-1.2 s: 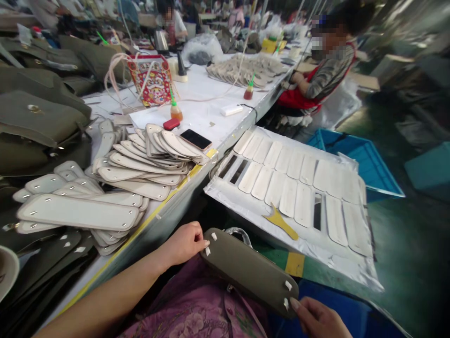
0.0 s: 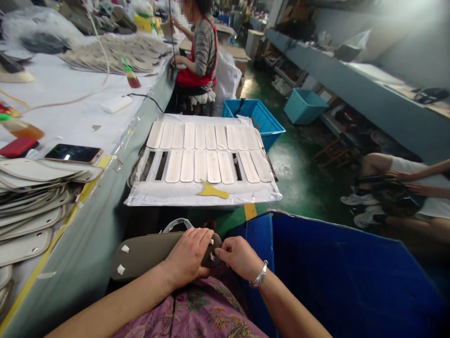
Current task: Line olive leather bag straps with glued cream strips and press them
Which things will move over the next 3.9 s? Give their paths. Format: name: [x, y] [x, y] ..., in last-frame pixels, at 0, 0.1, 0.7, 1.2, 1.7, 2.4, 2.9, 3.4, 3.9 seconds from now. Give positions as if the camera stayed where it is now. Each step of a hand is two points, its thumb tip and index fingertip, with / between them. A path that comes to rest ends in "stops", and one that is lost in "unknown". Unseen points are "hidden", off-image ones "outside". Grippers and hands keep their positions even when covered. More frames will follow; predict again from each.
olive leather bag piece with white tabs: [163, 255] [162, 253] [171, 250] [160, 253] [157, 255] [158, 254] [165, 261] [160, 254] [175, 254]
left hand: [206, 262]/[214, 234] [206, 262]/[214, 232] [216, 265]/[215, 230] [124, 249]/[117, 229] [115, 256]/[124, 236] [136, 234]/[141, 220] [160, 241]/[161, 231] [149, 277]/[158, 238] [154, 280]/[161, 235]
right hand: [216, 249]/[224, 259] [217, 248]/[225, 257] [216, 241]/[216, 234] [189, 241]/[194, 218] [143, 263]/[121, 249] [165, 225]/[174, 225] [164, 234]/[173, 230] [162, 272]/[164, 235] [186, 270]/[192, 223]

